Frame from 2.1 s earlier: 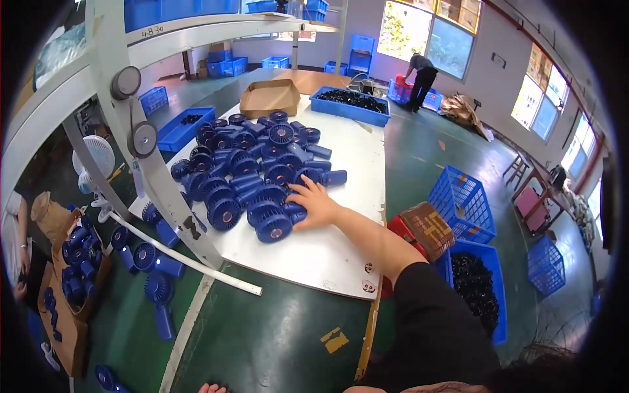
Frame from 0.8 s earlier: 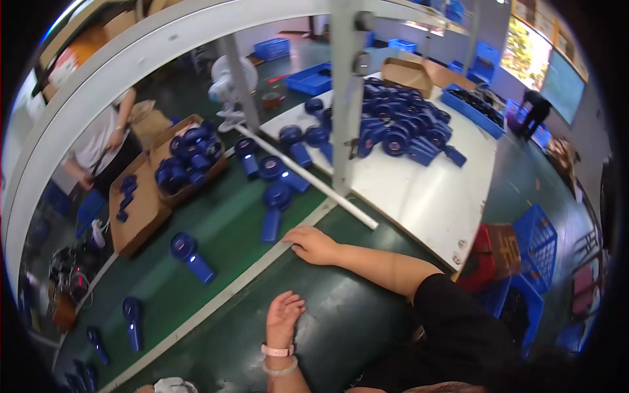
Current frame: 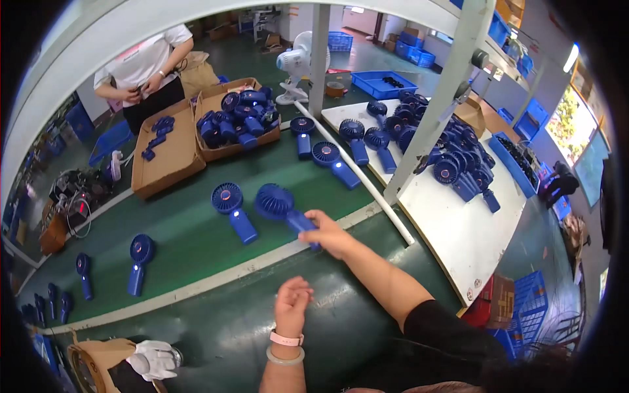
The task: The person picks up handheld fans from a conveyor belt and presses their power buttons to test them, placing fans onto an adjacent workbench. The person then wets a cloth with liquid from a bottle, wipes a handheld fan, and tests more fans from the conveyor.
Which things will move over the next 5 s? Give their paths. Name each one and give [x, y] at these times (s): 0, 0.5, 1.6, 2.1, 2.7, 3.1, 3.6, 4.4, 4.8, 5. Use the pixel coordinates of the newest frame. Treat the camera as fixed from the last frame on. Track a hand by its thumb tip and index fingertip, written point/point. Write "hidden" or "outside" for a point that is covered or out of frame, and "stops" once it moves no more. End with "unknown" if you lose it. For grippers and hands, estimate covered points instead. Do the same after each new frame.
blue handheld fan: [287, 212] [270, 268] [281, 276] [278, 278] [271, 279] [266, 276] [268, 278] [270, 262] stops
blue handheld fan: [234, 211] [234, 211] [234, 211] [234, 211] [285, 195] [303, 251] [304, 245] [309, 265] [417, 223] [460, 212]
left hand: [308, 293]/[301, 276] [270, 292]/[285, 276] [303, 291]/[293, 278] [298, 288]/[289, 272] [293, 290]/[279, 275] [302, 294]/[283, 277] [299, 299]/[294, 288] [321, 300]/[301, 271] [334, 298]/[330, 276] [336, 287]/[333, 269]
right hand: [301, 239]/[305, 217] [317, 266]/[315, 272] [310, 267]/[308, 276] [303, 262]/[305, 265] [304, 211]/[301, 200] [329, 275]/[303, 259] [332, 244]/[302, 260] [312, 289]/[306, 266] [416, 226]/[409, 228] [424, 222]/[415, 217]

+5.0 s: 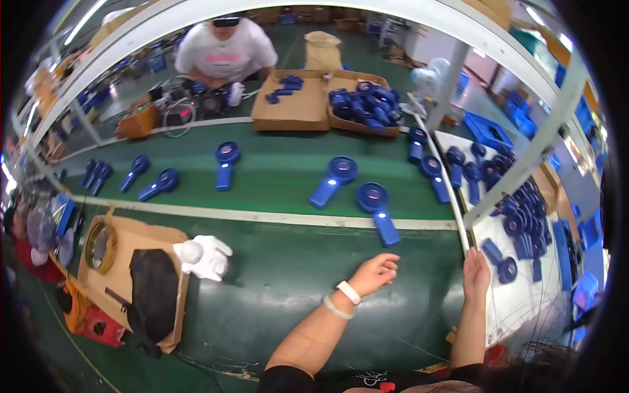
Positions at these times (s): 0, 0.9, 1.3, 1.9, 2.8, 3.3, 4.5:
blue handheld fan: [378, 211] [378, 211] [378, 211] [378, 211] [396, 212] [394, 234] [336, 253]
clear bottle wrapped in white cloth: [203, 256] [208, 262] [387, 222] [423, 243] [423, 247] [428, 250] [379, 295]
left hand: [395, 274]/[399, 258] [395, 266]/[397, 254] [379, 257]/[383, 247] [368, 263]/[366, 252] [378, 229]/[387, 224] [383, 266]/[375, 240] [317, 291]/[318, 259]
right hand: [480, 253]/[474, 247] [216, 278]/[205, 265] [390, 242]/[402, 224] [412, 255]/[436, 230] [418, 255]/[423, 235] [404, 257]/[404, 246] [361, 307]/[363, 285]

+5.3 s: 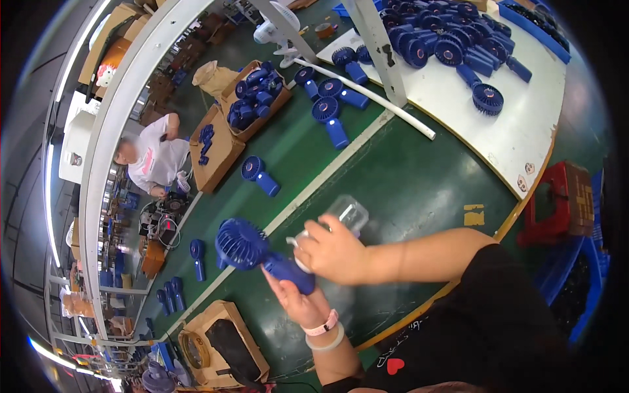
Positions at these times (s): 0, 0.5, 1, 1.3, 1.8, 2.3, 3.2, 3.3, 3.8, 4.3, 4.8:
blue handheld fan: [262, 255] [240, 271] [253, 277] [243, 298] [249, 298] [348, 216] [213, 156] stops
clear bottle wrapped in white cloth: [329, 232] [326, 257] [282, 247] [285, 311] [237, 316] [246, 316] stops
blue handheld fan: [222, 259] [222, 259] [222, 259] [222, 259] [222, 259] [222, 259] [265, 212] [266, 204] [331, 213] [320, 205] [317, 218]
left hand: [278, 284]/[264, 263] [255, 296]/[249, 275] [258, 303]/[245, 287] [248, 326]/[229, 314] [247, 330]/[237, 310] [329, 248]/[304, 227] [309, 236]/[302, 229] [312, 233]/[306, 226] [328, 236]/[303, 217] [299, 217]/[320, 197] [305, 221]/[320, 205]
right hand: [313, 260]/[308, 252] [324, 271]/[307, 260] [273, 276]/[265, 270] [281, 318]/[268, 311] [249, 315]/[244, 307] [328, 192]/[321, 195] [263, 215]/[253, 194] [282, 214]/[264, 190] [348, 221]/[318, 202] [345, 145]/[348, 217] [311, 126]/[284, 177]

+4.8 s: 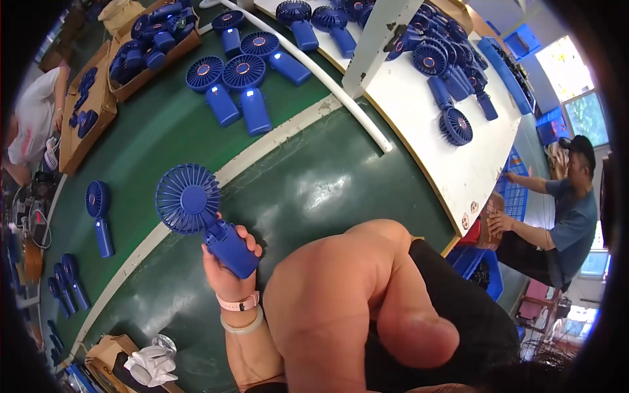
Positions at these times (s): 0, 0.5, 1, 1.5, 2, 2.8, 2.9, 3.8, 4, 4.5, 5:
blue handheld fan: [206, 219] [210, 221] [206, 225] [190, 231] [190, 232] [192, 234] [199, 241] [183, 256] [189, 257] [198, 255] [183, 269]
blue handheld fan: [212, 88] [212, 88] [212, 88] [212, 79] [195, 98] [217, 190] [218, 188] [224, 194] [224, 196] [221, 198] [194, 242]
blue handheld fan: [99, 215] [99, 215] [99, 215] [99, 215] [99, 215] [99, 215] [99, 215] [99, 215] [99, 215] [99, 215] [187, 124]
left hand: [200, 244]/[219, 217] [206, 255]/[224, 225] [224, 242]/[215, 219] [222, 240]/[209, 221] [223, 236]/[210, 216] [216, 241]/[205, 227] [218, 250]/[212, 233] [215, 273]/[205, 239] [231, 270]/[210, 237] [208, 278]/[216, 244] [184, 285]/[204, 248]
right hand: [418, 245]/[276, 392] [474, 130]/[403, 252] [494, 100]/[458, 157] [202, 128]/[206, 110] [211, 127]/[210, 102] [249, 205]/[225, 208] [251, 182]/[225, 203] [239, 222]/[224, 201] [238, 220]/[225, 201] [236, 230]/[228, 202] [185, 180]/[170, 156]

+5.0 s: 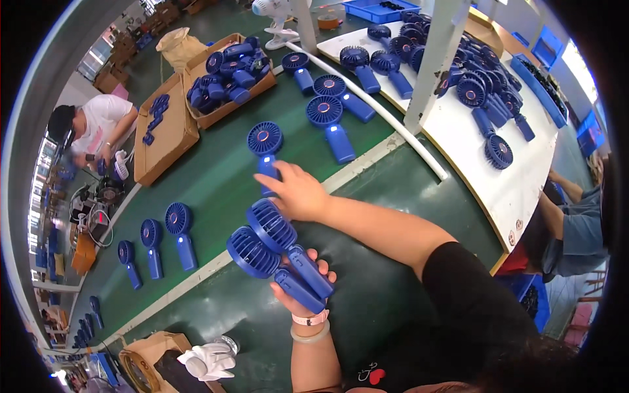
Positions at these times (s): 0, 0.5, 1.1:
blue handheld fan: [274, 269] [277, 277] [289, 275]
blue handheld fan: [266, 155] [281, 162] [326, 214]
left hand: [270, 285]/[293, 256] [282, 296]/[300, 245] [299, 292]/[301, 248]
right hand: [276, 200]/[265, 178] [317, 178]/[303, 165] [329, 238]/[318, 219]

